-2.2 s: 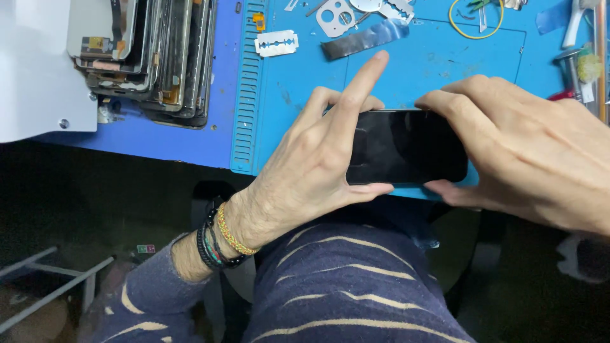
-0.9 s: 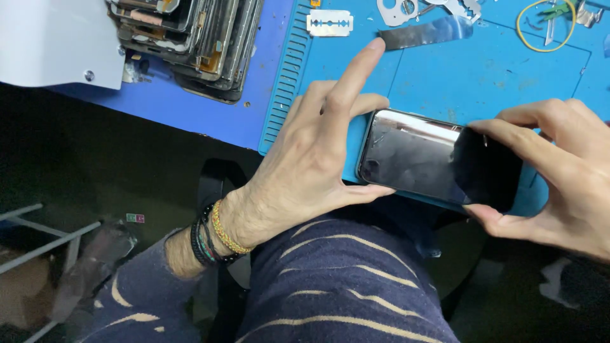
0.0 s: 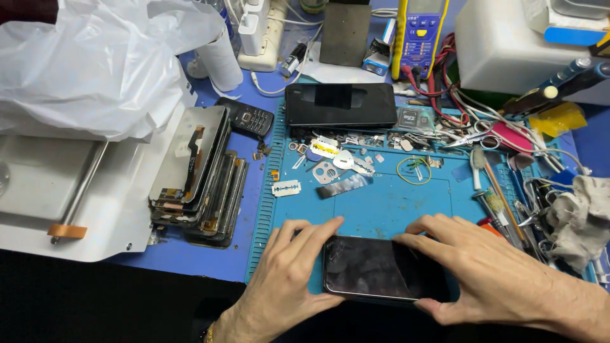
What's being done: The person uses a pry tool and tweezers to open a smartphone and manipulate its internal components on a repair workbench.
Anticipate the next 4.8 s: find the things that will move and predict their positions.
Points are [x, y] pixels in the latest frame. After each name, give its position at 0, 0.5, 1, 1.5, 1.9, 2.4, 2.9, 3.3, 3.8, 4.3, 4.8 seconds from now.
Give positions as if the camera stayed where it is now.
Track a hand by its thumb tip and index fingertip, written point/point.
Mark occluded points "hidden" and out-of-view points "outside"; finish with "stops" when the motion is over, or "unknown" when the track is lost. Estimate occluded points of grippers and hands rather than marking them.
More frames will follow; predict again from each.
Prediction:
black smartphone: [385, 270] [386, 276] [385, 276] [383, 271] [376, 265] [371, 270] [367, 273] stops
left hand: [348, 301]/[336, 218] [339, 299]/[345, 226] [334, 291]/[347, 231] [347, 287]/[339, 227] [342, 277]/[329, 226] [346, 286]/[332, 228] [337, 273]/[333, 229] [317, 310]/[320, 232] [321, 303]/[323, 227] [330, 323]/[330, 229] [327, 315]/[336, 233]
right hand: [426, 305]/[400, 237] [424, 310]/[400, 245] [424, 310]/[399, 245] [430, 311]/[407, 262] [425, 295]/[400, 245] [419, 280]/[393, 244] [417, 275]/[389, 247] [413, 274]/[387, 246] [411, 271]/[386, 248] [419, 272]/[390, 248] [424, 285]/[393, 251]

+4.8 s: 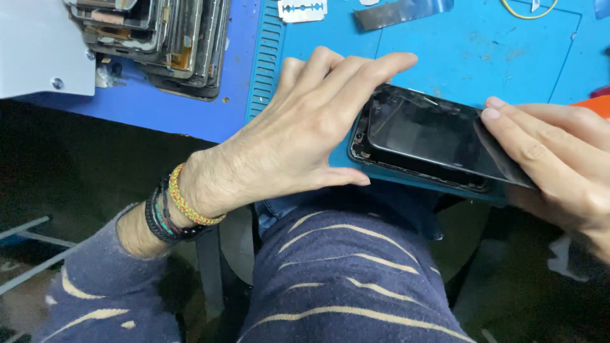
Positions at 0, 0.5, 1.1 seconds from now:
black smartphone: [432, 139] [434, 139] [440, 152]
left hand: [359, 188]/[411, 61] [360, 191]/[398, 56] [366, 177]/[350, 117]
right hand: [509, 164]/[486, 109] [524, 166]/[494, 104] [495, 147]/[479, 113]

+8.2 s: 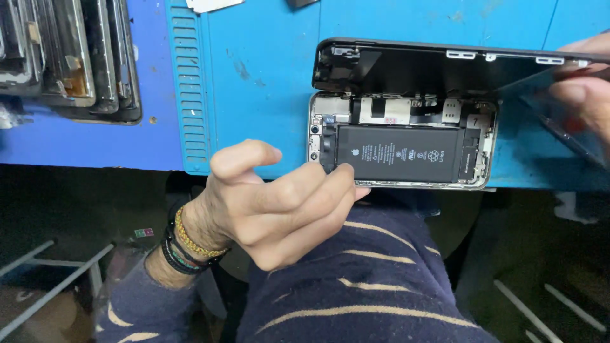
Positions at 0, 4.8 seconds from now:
left hand: [335, 188]/[334, 189] [327, 199]/[319, 120]

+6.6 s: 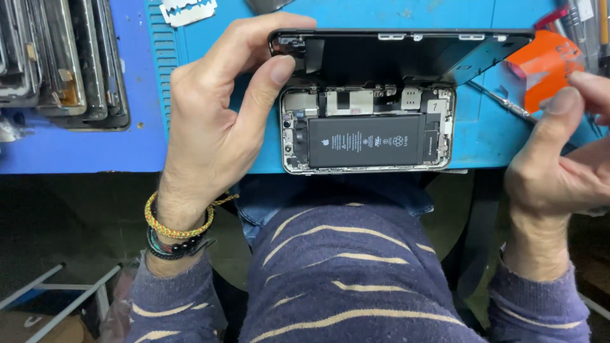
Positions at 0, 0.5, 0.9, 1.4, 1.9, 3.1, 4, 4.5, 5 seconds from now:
black smartphone: [374, 112] [358, 125] [346, 122] [348, 96] [354, 104] [362, 139] [343, 92] [346, 90] [350, 91]
left hand: [285, 65]/[294, 35] [292, 77]/[288, 32] [292, 79]/[287, 30] [290, 72]/[285, 28] [298, 70]/[288, 23] [281, 91]/[279, 32] [283, 65]/[261, 6] [270, 72]/[259, 6] [267, 68]/[264, 4]
right hand: [567, 120]/[570, 102] [550, 120]/[547, 103] [535, 116]/[532, 101] [551, 114]/[526, 106] [433, 160]/[468, 142] [427, 175]/[448, 176] [424, 159]/[443, 156] [417, 160]/[439, 151] [495, 144]/[507, 145]

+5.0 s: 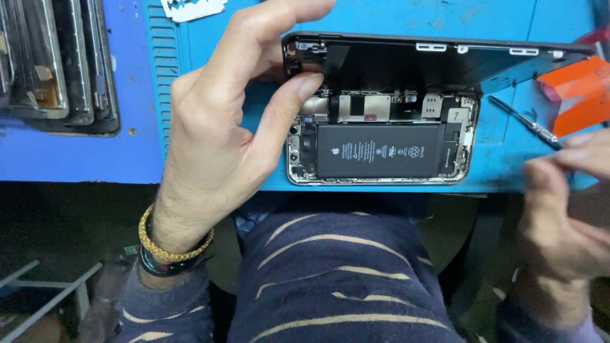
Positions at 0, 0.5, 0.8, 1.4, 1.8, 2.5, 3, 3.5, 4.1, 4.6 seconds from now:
black smartphone: [389, 121] [384, 130] [384, 130] [382, 129] [384, 128] [383, 127] [373, 125] [381, 121] [381, 118] [379, 115]
thin metal precision screwdriver: [539, 131] [539, 135] [552, 114] [564, 123] [560, 117] [567, 109] hidden hidden hidden hidden
left hand: [296, 89]/[305, 27] [299, 90]/[303, 40] [301, 91]/[301, 38] [302, 90]/[303, 39] [300, 88]/[301, 40] [291, 93]/[290, 36] [283, 91]/[277, 41] [290, 91]/[278, 37] stops
right hand: [520, 168]/[533, 171] [541, 146]/[553, 139] [558, 148]/[563, 134] [579, 154]/[582, 143] [563, 162]/[566, 148] [560, 151]/[563, 138] unknown

